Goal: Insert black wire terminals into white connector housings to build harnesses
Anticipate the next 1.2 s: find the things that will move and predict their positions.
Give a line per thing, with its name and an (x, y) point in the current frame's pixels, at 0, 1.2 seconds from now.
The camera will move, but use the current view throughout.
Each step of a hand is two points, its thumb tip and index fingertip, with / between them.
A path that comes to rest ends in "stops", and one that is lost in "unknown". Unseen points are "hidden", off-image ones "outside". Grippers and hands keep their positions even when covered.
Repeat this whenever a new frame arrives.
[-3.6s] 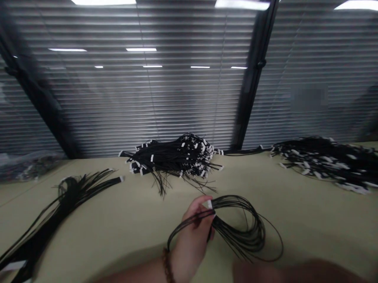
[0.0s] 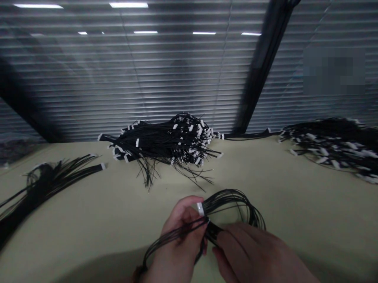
left hand: (203, 218)/(202, 207) (209, 223)/(207, 211)

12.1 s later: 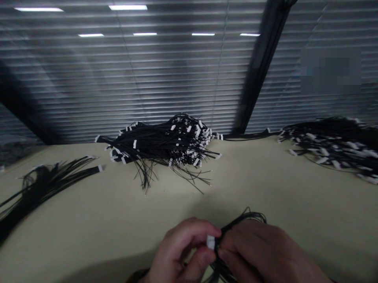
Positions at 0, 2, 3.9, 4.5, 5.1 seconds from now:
black wire harness with white connectors: (232, 236) (171, 170) stops
left hand: (211, 252)/(219, 235) (15, 199)/(4, 204) unknown

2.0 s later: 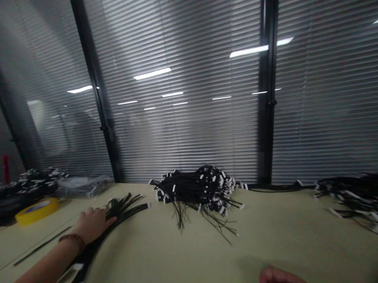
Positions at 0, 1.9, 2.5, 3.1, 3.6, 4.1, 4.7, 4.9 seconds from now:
black wire harness with wide white connector: (102, 226) (324, 177) (329, 180) (348, 182) (358, 180) (306, 159) (270, 166) (278, 160)

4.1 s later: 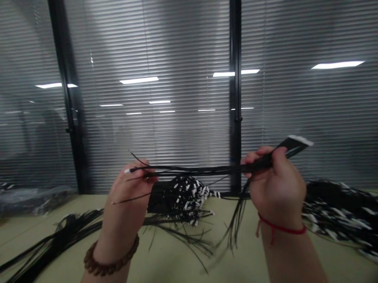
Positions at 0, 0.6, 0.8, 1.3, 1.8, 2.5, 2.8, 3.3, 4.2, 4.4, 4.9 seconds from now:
black wire harness with wide white connector: (239, 169) (222, 175) (230, 170) (233, 174) (199, 196) (195, 202) (195, 200) (189, 196) (185, 202) stops
left hand: (144, 172)/(140, 170) (149, 172)/(144, 176) (172, 202)/(175, 186) (167, 174)/(173, 185) (197, 192)/(198, 200) (194, 197)/(189, 197) (195, 187)/(193, 199) (184, 175)/(189, 187) (184, 176)/(188, 187) (186, 178)/(190, 187) (174, 172)/(191, 184)
right hand: (284, 142)/(263, 152) (218, 164)/(220, 166) (237, 152)/(237, 154) (233, 155)/(230, 158) (189, 186)/(189, 187) (192, 187)/(192, 200) (192, 185)/(192, 193) (196, 187)/(196, 178) (190, 186)/(195, 194) (188, 188)/(193, 198) (189, 195)/(192, 191)

